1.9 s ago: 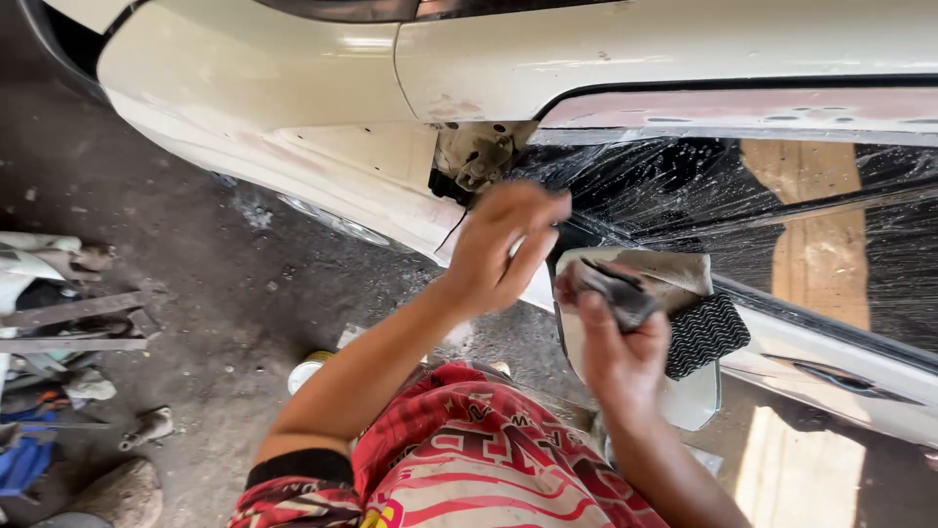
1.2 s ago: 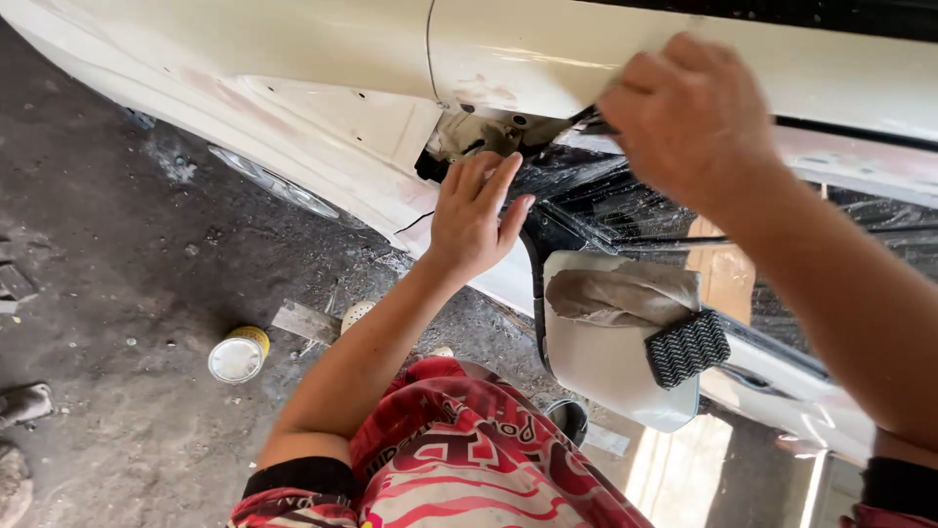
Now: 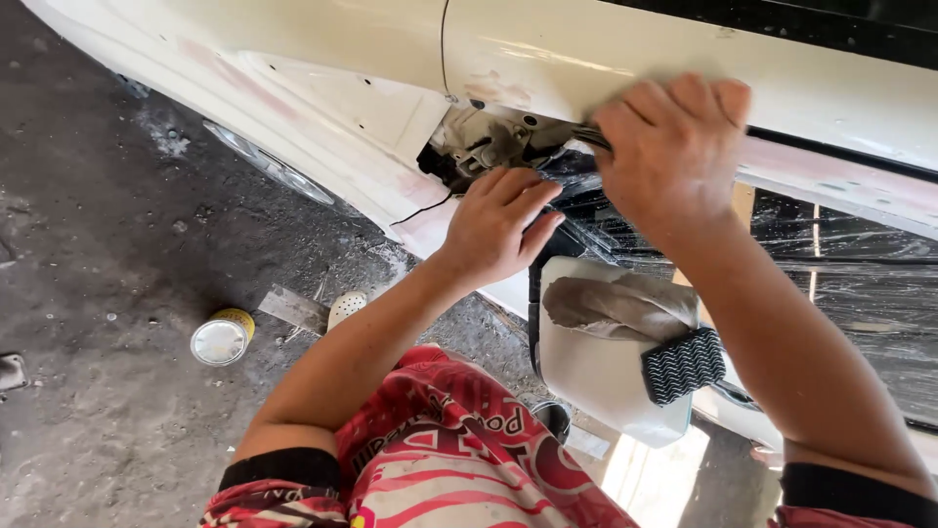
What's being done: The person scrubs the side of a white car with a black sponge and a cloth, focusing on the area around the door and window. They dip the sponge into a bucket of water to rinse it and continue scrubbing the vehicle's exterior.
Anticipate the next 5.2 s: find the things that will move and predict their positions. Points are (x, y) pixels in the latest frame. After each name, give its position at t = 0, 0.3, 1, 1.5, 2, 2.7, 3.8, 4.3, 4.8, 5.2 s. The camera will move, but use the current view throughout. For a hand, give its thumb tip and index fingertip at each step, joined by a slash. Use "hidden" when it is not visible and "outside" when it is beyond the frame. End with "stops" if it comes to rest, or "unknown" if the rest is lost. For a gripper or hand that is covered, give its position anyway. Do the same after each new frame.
folded dark gray sandpaper: (591, 136) (568, 134) (567, 153) (696, 144) (573, 147) (690, 145) (697, 185) hidden hidden hidden
left hand: (554, 214)/(550, 186) (548, 214)/(543, 186) (551, 206)/(546, 173) (599, 211)/(582, 134) (539, 185)/(515, 129) (600, 176)/(596, 117) (508, 182)/(502, 148) (539, 195)/(537, 162) (516, 204)/(512, 178) (498, 208)/(493, 184)
right hand: (640, 131)/(617, 133) (585, 136)/(599, 129) (590, 132)/(600, 141) (660, 155)/(693, 146) (604, 140)/(617, 141) (695, 117)/(688, 118) (698, 156)/(698, 148) (626, 152)/(611, 140) (631, 147)/(616, 142) (654, 144)/(646, 136)

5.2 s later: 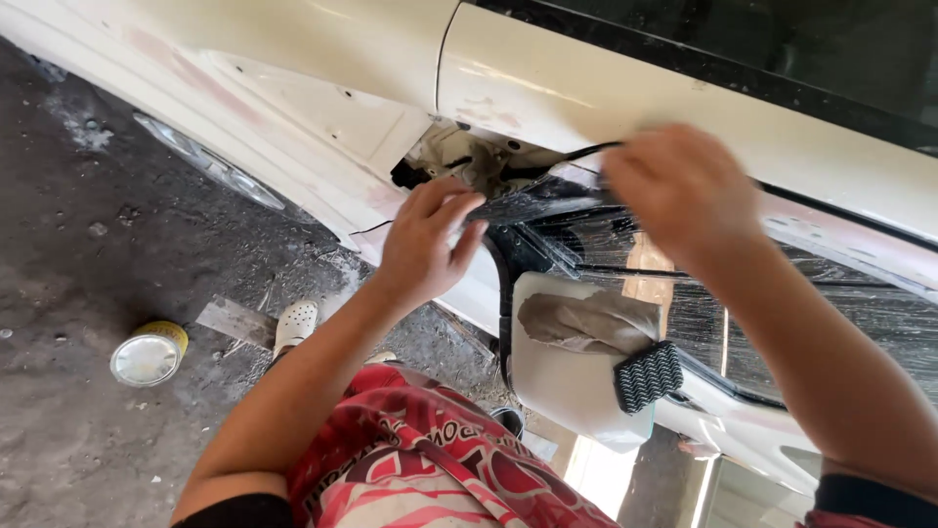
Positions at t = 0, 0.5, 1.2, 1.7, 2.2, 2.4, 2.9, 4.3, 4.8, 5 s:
folded dark gray sandpaper: hidden (672, 197) (686, 230) (697, 255) (595, 417) (562, 417) (532, 381) (512, 427) (606, 434) (619, 436)
left hand: (479, 227)/(476, 204) (472, 221)/(477, 201) (527, 249)/(536, 231) (562, 208)/(598, 153) (702, 249)/(822, 234) (737, 257)/(865, 258) (803, 313)/(923, 303) unknown
right hand: (626, 173)/(619, 166) (665, 187)/(666, 174) (678, 193)/(679, 178) (701, 260)/(733, 231) (606, 427)/(607, 423) (571, 425)/(574, 420) (540, 397)/(545, 385) (520, 436)/(524, 428) (599, 438)/(603, 430) (624, 444)/(623, 435)

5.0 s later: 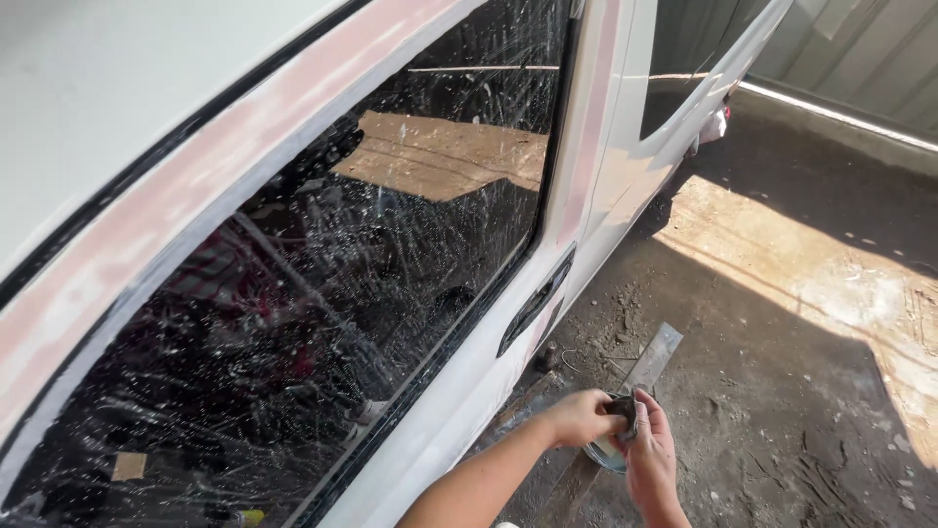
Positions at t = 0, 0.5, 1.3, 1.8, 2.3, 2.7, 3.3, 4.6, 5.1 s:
folded dark gray sandpaper: (624, 412) (636, 447) (586, 430) (542, 166) (484, 56) (471, 9) hidden (416, 71) (493, 336)
left hand: (623, 424)/(616, 417) (623, 431)/(611, 417) (567, 422)/(560, 397) (411, 405)/(407, 382) (379, 460)/(377, 435) (376, 456)/(373, 446) (373, 463)/(372, 452) (391, 460)/(388, 442) (455, 427)/(448, 405)
right hand: (641, 407)/(636, 392) (640, 459)/(635, 445) (592, 435)/(580, 409) (539, 156)/(548, 150) (460, 30)/(481, 23) outside unknown

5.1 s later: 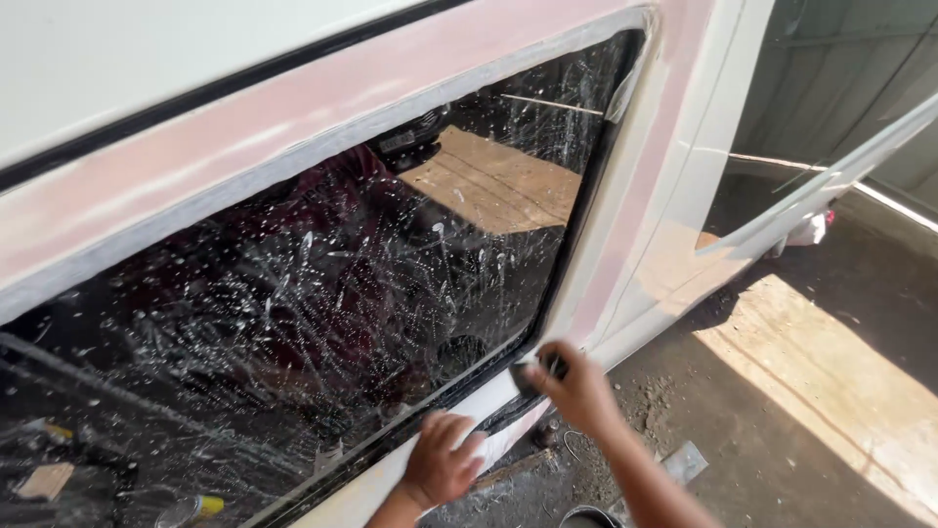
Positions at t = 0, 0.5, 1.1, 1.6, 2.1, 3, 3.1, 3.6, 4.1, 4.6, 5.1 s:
folded dark gray sandpaper: (539, 371) (554, 417) (536, 433) (540, 434) (556, 444) (555, 443) (552, 434) (568, 166) (456, 121) (448, 110) (581, 35)
left hand: (482, 454)/(478, 429) (541, 420)/(540, 403) (528, 364)/(523, 364) (527, 108)/(524, 55) (526, 138)/(508, 32) (530, 119)/(505, 18) (536, 132)/(519, 34) (349, 296)/(337, 274) (304, 321)/(307, 306) (299, 324)/(293, 311) (298, 317)/(284, 307)
right hand: (526, 370)/(538, 361) (550, 419)/(554, 399) (534, 424)/(530, 416) (535, 427)/(534, 417) (550, 434)/(548, 428) (550, 432)/(548, 426) (551, 422)/(546, 414) (544, 160)/(555, 148) (448, 90)/(431, 88) (435, 77)/(419, 80) (553, 32)/(551, 26)

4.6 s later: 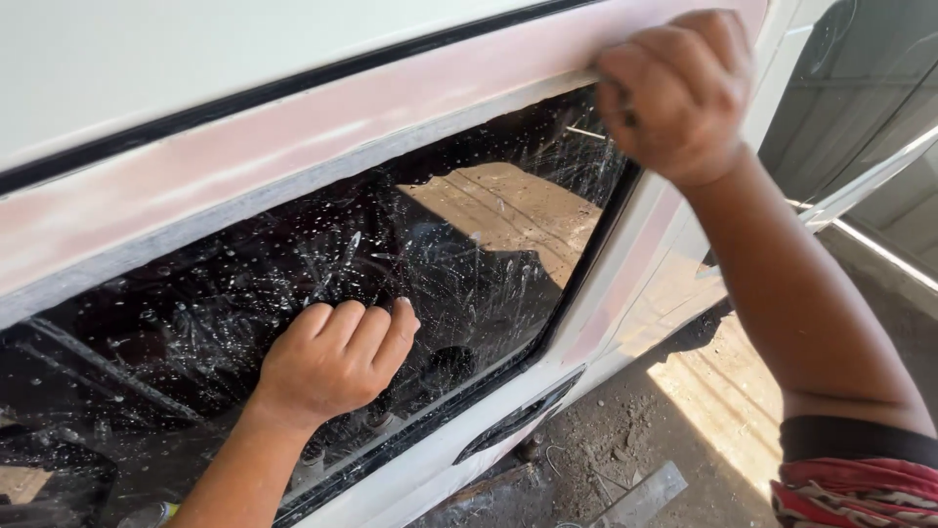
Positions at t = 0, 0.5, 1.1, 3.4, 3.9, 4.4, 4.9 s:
folded dark gray sandpaper: (623, 103) (775, 38) (501, 87) hidden (493, 440) outside outside
black textured sponge pad: hidden hidden hidden hidden outside outside (383, 509)
left hand: (402, 319)/(396, 304) (400, 311)/(384, 298) (446, 307)/(435, 293) (215, 364)/(149, 301) outside outside outside
right hand: (614, 63)/(600, 64) (737, 28)/(745, 22) (521, 69)/(520, 45) (526, 314)/(515, 299) (491, 438)/(478, 421) outside (409, 511)/(393, 486)

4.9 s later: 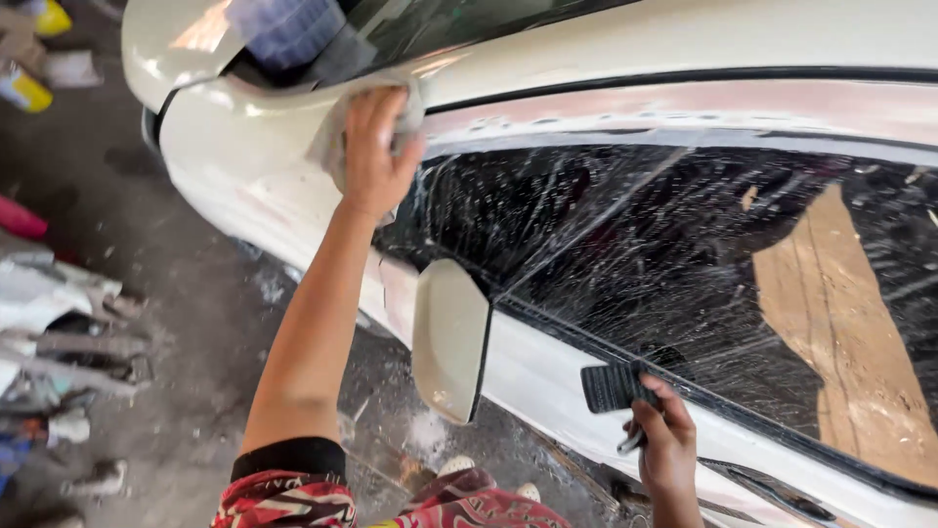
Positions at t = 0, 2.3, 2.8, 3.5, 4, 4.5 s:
folded dark gray sandpaper: (633, 439) outside outside outside hidden hidden
black textured sponge pad: (619, 386) outside outside outside outside outside
gray-beige cloth: (366, 129) hidden (832, 523) (811, 471) (606, 440) (463, 493)
left hand: (405, 130)/(386, 96) outside outside outside/(833, 517) (620, 497)/(597, 478) (490, 514)/(473, 511)
right hand: (639, 408)/(643, 383) outside outside outside outside outside

